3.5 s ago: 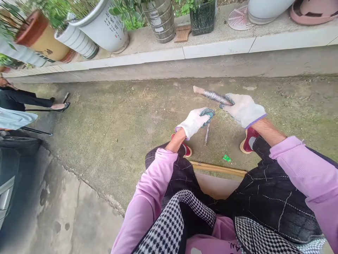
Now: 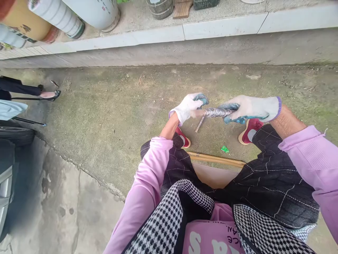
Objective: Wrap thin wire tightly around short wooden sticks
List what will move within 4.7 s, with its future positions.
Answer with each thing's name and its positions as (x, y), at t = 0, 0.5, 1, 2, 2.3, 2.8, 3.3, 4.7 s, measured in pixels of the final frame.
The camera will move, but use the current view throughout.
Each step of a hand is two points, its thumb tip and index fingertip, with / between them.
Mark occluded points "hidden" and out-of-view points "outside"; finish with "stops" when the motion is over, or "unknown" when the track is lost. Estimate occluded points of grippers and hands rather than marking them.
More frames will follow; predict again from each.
wooden stick with thick wire winding: (222, 112) (225, 112) (228, 83) (227, 86) (223, 106) (220, 94) (223, 103) (232, 81)
wooden stick with thin wire winding: (201, 123) (198, 119) (198, 123) (196, 119) (203, 119) (198, 127) (197, 126) (202, 131)
left hand: (208, 105)/(207, 105) (204, 107)/(204, 107) (213, 114)/(214, 115) (210, 110)/(212, 110) (204, 108)/(204, 110) (210, 107)/(210, 107) (205, 107)/(206, 108) (214, 110)/(213, 110)
right hand: (219, 124)/(217, 119) (231, 118)/(230, 116) (218, 95)/(226, 90) (214, 98)/(224, 94) (227, 113)/(228, 109) (212, 104)/(219, 103) (224, 112)/(226, 110) (229, 91)/(229, 86)

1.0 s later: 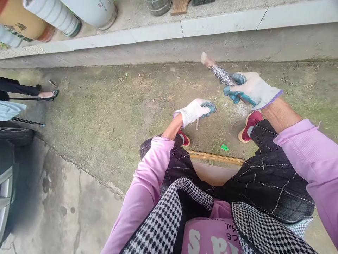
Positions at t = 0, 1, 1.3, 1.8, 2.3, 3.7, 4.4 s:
wooden stick with thick wire winding: (227, 80) (226, 83) (222, 104) (219, 92) (223, 101) (232, 78) (229, 80)
wooden stick with thin wire winding: (198, 121) (195, 117) (202, 117) (197, 126) (196, 124) (201, 129) (202, 130)
left hand: (212, 112)/(213, 112) (209, 108)/(211, 108) (203, 106)/(203, 108) (209, 104)/(209, 105) (204, 105)/(205, 106) (213, 108)/(212, 108) (209, 108)/(213, 107)
right hand: (217, 92)/(225, 88) (213, 95)/(223, 91) (226, 110)/(227, 107) (211, 102)/(218, 101) (224, 110)/(226, 107) (228, 88)/(228, 83) (221, 91)/(227, 86)

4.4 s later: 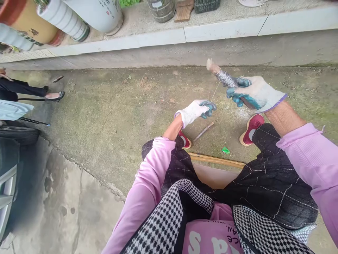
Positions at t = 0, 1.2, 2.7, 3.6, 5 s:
wooden stick with thick wire winding: (231, 83) (217, 94) (225, 112) (229, 119) (227, 94)
wooden stick with thin wire winding: (204, 132) (205, 131) (209, 130) (211, 124) (212, 119)
left hand: (210, 110)/(214, 110) (208, 110)/(208, 113) (210, 113)/(208, 115) (207, 111)/(207, 112) (216, 112)/(217, 114)
right hand: (222, 94)/(229, 89) (208, 104)/(219, 101) (232, 117)/(233, 114) (235, 124)/(234, 124) (222, 104)/(225, 100)

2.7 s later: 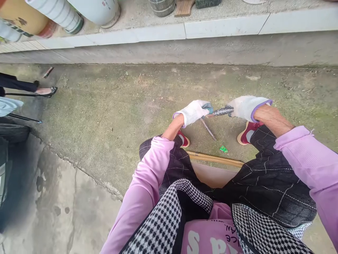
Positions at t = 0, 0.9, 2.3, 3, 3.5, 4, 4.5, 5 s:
wooden stick with thick wire winding: (224, 111) (228, 118) (226, 93) (227, 90) (226, 90) (225, 90) (224, 122) (224, 92)
wooden stick with thin wire winding: (208, 129) (210, 124) (211, 118) (203, 118) (203, 119) (203, 119) (203, 120) (204, 122)
left hand: (209, 112)/(207, 115) (206, 110)/(206, 112) (215, 111)/(216, 113) (215, 111)/(214, 112) unknown
right hand: (231, 116)/(232, 114) (233, 124)/(233, 124) (221, 103)/(224, 100) (221, 100)/(225, 96) unknown

